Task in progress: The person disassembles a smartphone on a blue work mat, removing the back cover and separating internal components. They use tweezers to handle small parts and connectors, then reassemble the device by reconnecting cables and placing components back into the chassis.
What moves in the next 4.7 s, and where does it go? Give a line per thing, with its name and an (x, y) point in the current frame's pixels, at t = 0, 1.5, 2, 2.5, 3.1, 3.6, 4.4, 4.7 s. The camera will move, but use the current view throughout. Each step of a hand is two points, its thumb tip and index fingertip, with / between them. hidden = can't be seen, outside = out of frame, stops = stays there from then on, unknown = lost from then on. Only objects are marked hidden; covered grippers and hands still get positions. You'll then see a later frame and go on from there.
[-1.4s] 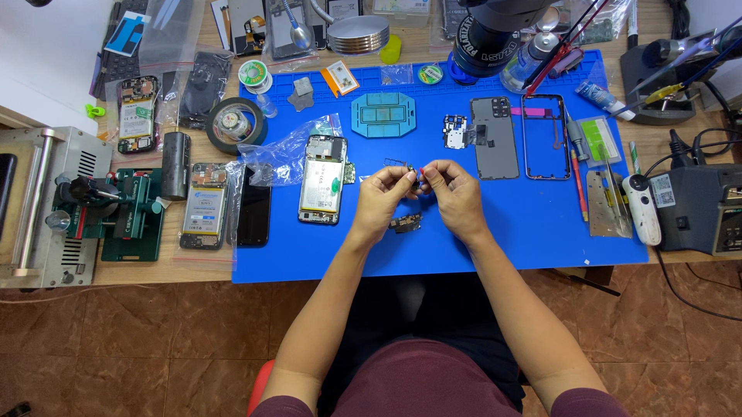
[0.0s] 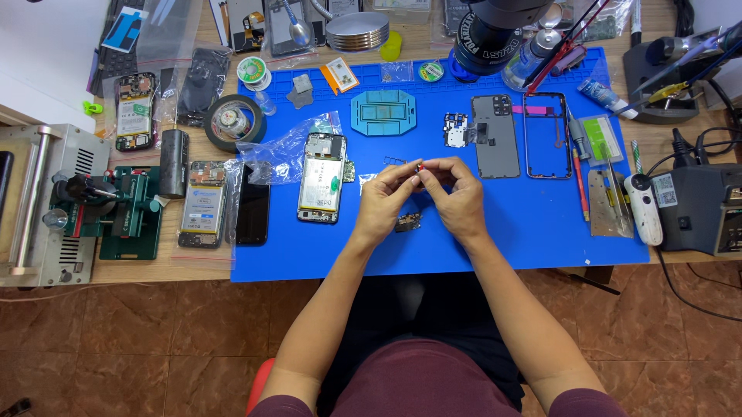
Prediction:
small circuit board with red tip: (419, 173) (416, 174) (418, 177) (417, 187) (412, 187) (414, 183) (418, 179) (415, 194)
left hand: (420, 178)/(421, 159) (411, 178)/(413, 168) (414, 181)/(416, 169) (417, 194)/(419, 181) (409, 189)/(415, 177) (410, 183)/(413, 171) (414, 175)/(412, 168) (415, 185)/(417, 165)
right hand: (418, 171)/(422, 165) (412, 177)/(423, 167) (421, 172)/(418, 170) (418, 174)/(417, 172) (421, 189)/(414, 189) (426, 184)/(421, 182) (418, 188)/(423, 175) (417, 194)/(419, 193)

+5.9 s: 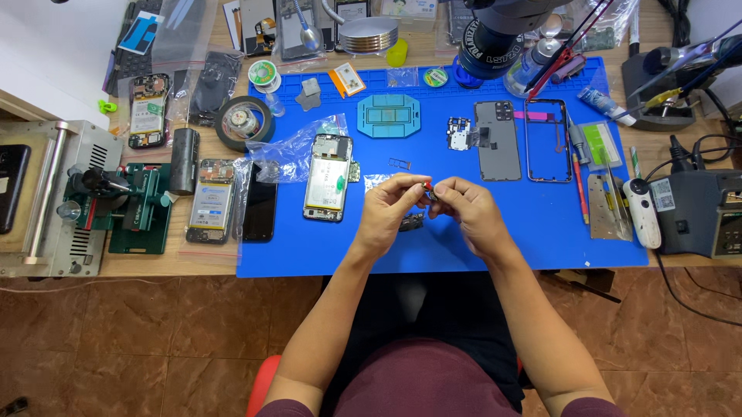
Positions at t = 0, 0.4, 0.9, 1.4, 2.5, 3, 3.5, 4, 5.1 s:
left hand: (421, 187)/(427, 177) (418, 183)/(423, 174) (419, 184)/(422, 174) (422, 190)/(424, 177) (418, 188)/(423, 184) (423, 198)/(425, 189) (415, 189)/(419, 181) (422, 202)/(424, 198) (418, 203)/(421, 197)
right hand: (438, 185)/(432, 197) (433, 182)/(428, 191) (429, 184)/(429, 188) (435, 187)/(435, 183) (436, 189)/(431, 188) (439, 187)/(434, 185) (425, 196)/(425, 188) stops

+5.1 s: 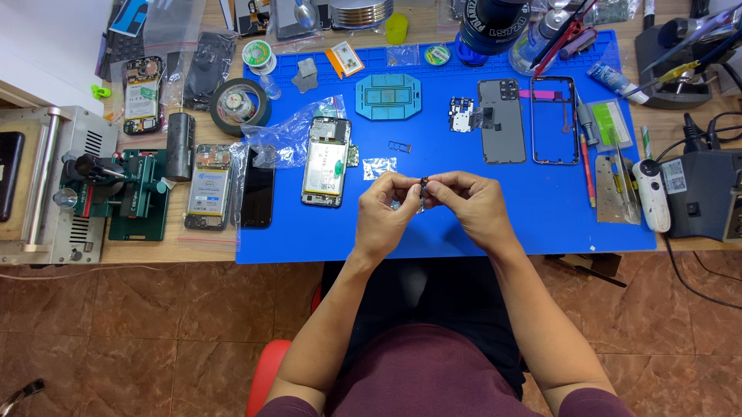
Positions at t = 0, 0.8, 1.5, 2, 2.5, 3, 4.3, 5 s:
small circuit board with red tip: (423, 185) (426, 197) (424, 188) (423, 180) (422, 183) (422, 184) (399, 181) (398, 173)
left hand: (418, 187)/(420, 181) (423, 205)/(429, 193) (421, 188)/(424, 181) (416, 179)/(417, 173) (422, 186)/(416, 175) (414, 185)/(417, 174) (391, 174)/(396, 176) (390, 170)/(394, 167)
right hand: (427, 184)/(425, 181) (425, 194)/(431, 190) (437, 195)/(430, 191) (430, 184)/(438, 171) (428, 185)/(423, 176) (434, 185)/(434, 181) (473, 150)/(471, 154) (477, 141)/(478, 139)

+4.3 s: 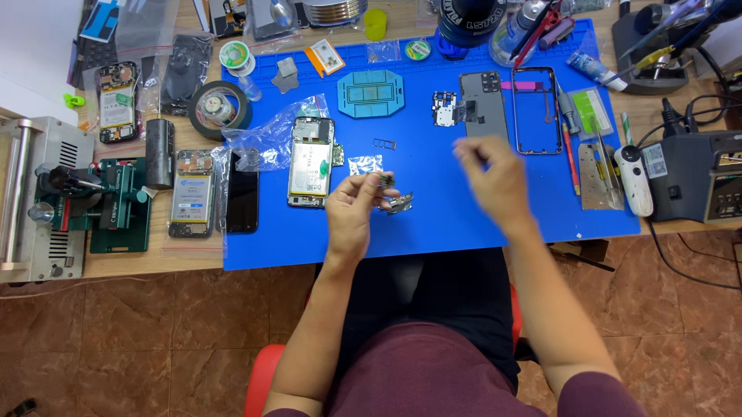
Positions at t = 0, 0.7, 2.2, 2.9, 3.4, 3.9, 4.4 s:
small circuit board with red tip: (385, 181) (383, 173) (408, 181) (409, 178) (408, 180) (412, 185) (414, 189)
left hand: (376, 175)/(382, 175) (375, 170)/(379, 167) (406, 184)/(406, 175) (409, 181)/(406, 172) (402, 181)/(402, 173) (405, 187)/(402, 177) (418, 196)/(416, 186)
right hand: (456, 146)/(455, 150) (461, 137)/(461, 135) (421, 175)/(417, 183) (416, 179)/(416, 177) (417, 195)/(416, 154) (422, 189)/(422, 184) (424, 193)/(425, 195)

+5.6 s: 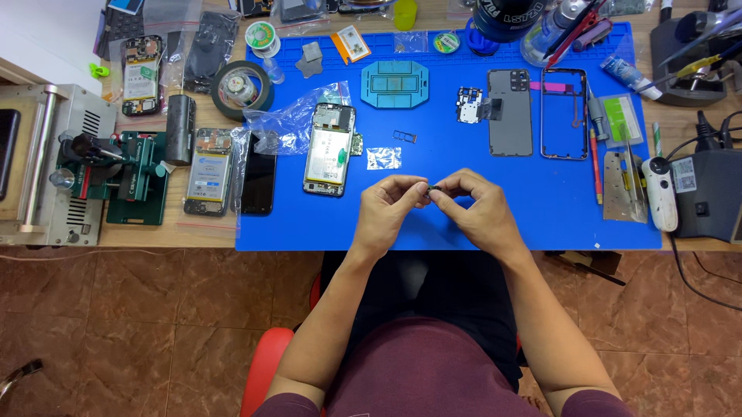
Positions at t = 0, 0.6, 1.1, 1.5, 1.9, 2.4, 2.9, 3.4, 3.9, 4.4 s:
small circuit board with red tip: (430, 188) (427, 182) (460, 159) (458, 159) (458, 159) (458, 159) (458, 159) hidden hidden hidden
phone chassis with white battery: (329, 149) (329, 149) (329, 149) (329, 148) (327, 143) (278, 150) (370, 169) (407, 187) (412, 191) (416, 197)
green phone motherboard: (356, 145) (356, 145) (356, 145) (356, 145) (354, 144) (351, 138) (463, 131) (423, 148) (423, 157) (424, 163)
left hand: (424, 185)/(425, 179) (418, 178)/(420, 179) (328, 164)/(322, 151) (322, 163)/(309, 151) (347, 172)/(297, 140) (311, 171)/(271, 150) (357, 167)/(355, 157) (399, 186)/(397, 173) (401, 190)/(399, 176) (406, 198)/(407, 182)
right hand: (431, 194)/(434, 191) (439, 183)/(438, 184) (476, 159)/(473, 163) (496, 119)/(493, 115) (360, 156)/(364, 131) (369, 134)/(369, 130) (489, 135)/(484, 134) (450, 141)/(449, 144) (448, 149)/(447, 153) (446, 153)/(447, 157)

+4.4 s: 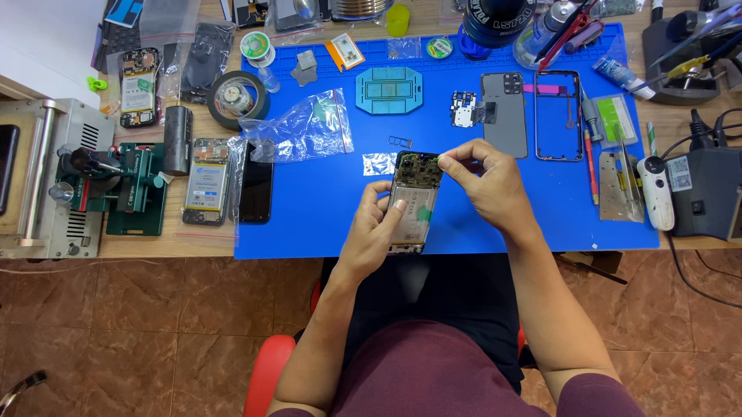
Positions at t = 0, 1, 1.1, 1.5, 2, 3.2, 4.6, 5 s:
phone chassis with white battery: (412, 203) (412, 205) (413, 206) (415, 208) (414, 210) stops
left hand: (402, 204)/(403, 188) (401, 196)/(401, 170) (401, 197)/(403, 169) (407, 201)/(407, 172) (402, 199)/(405, 173) (401, 198)/(407, 175) (399, 196)/(408, 176) (418, 208)/(405, 170)
right hand: (441, 158)/(442, 163) (439, 157)/(439, 161) (440, 158)/(439, 163) (442, 159)/(443, 164) (441, 161)/(441, 165) (435, 164)/(438, 166) (435, 175)/(434, 173) (436, 175)/(441, 150)

